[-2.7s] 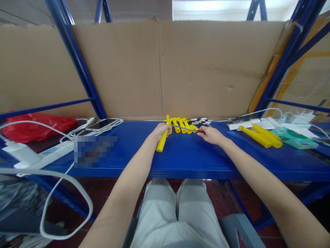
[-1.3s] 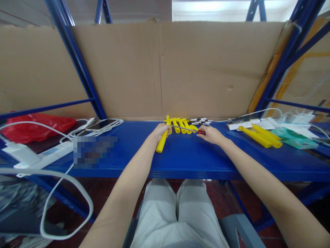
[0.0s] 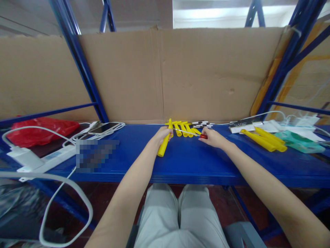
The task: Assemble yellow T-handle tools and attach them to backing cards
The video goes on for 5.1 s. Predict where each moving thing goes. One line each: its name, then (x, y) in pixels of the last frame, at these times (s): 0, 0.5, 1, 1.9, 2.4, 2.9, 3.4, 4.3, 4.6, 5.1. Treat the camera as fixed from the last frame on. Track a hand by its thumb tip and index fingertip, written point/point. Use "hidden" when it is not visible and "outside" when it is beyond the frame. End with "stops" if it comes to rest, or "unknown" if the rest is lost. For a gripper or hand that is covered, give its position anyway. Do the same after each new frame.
yellow T-handle tool: (166, 141) (166, 141) (166, 141) (166, 139) (166, 139) (169, 140) (172, 138) (176, 138) stops
left hand: (172, 134)/(172, 132) (172, 134)/(172, 131) (172, 134)/(172, 131) (172, 132)/(171, 129) (172, 132)/(171, 129) (175, 132)/(176, 128) (177, 133)/(172, 124) (180, 134)/(174, 125) (178, 134)/(173, 124) (174, 132)/(173, 126)

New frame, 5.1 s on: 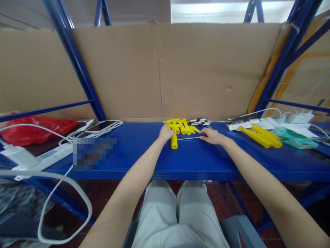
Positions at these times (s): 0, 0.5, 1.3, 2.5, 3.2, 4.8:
black and white backing card: hidden hidden (196, 122) (188, 110) (176, 118) (184, 112)
left hand: (173, 130)/(172, 124) (168, 127)/(170, 125) (170, 127)/(172, 125) (172, 121)/(174, 122) (172, 115)/(174, 120) (167, 124)/(167, 123)
right hand: (200, 136)/(198, 134) (197, 137)/(196, 134) (201, 123)/(199, 122) (191, 116)/(189, 109) (184, 124)/(178, 121) (191, 113)/(192, 117)

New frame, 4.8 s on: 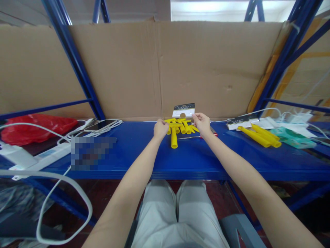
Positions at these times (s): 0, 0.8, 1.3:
yellow T-handle tool: (174, 135) (172, 133) (162, 124)
left hand: (167, 123)/(167, 122) (175, 128)/(175, 131) (158, 119)/(162, 120)

